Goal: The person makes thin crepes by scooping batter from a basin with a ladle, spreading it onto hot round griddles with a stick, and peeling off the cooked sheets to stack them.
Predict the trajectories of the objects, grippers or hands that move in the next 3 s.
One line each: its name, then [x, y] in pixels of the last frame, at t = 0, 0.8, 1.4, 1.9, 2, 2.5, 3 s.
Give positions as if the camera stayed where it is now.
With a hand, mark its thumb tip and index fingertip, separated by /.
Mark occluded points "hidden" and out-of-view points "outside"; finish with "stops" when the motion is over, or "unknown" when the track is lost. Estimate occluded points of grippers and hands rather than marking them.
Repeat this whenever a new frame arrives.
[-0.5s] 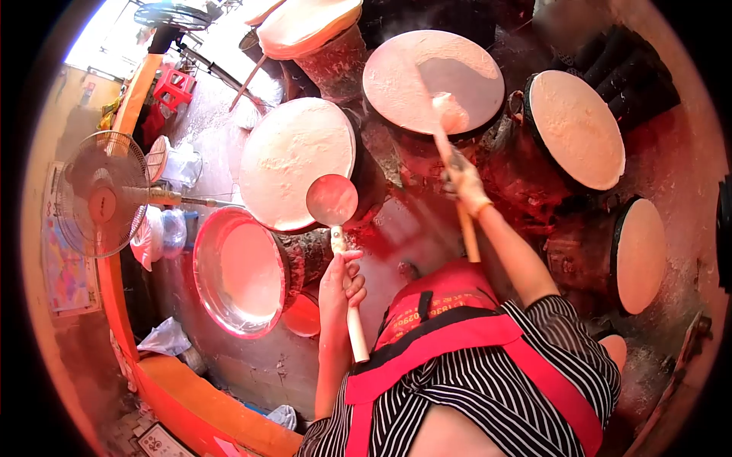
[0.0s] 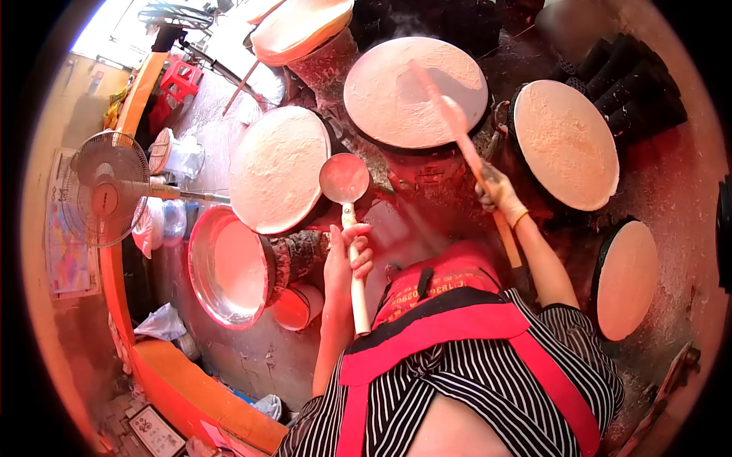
metal ladle with pale wooden handle: [349, 217] [372, 187] [356, 197] [355, 207] [354, 209] [355, 208] [379, 135]
long wooden spreading stick: [472, 160] [467, 112] [460, 136] [436, 132] [464, 120] [465, 110] [449, 153]
left hand: [331, 227]/[363, 228] [345, 210]/[380, 194] [356, 214]/[369, 216] [364, 222]/[371, 221] [365, 223]/[371, 222] [369, 219]/[370, 222] [390, 141]/[388, 145]
right hand: [478, 170]/[475, 160] [472, 127]/[472, 113] [459, 142]/[465, 131] [445, 137]/[446, 127] [456, 126]/[456, 117] [471, 123]/[469, 115] [469, 183]/[470, 170]

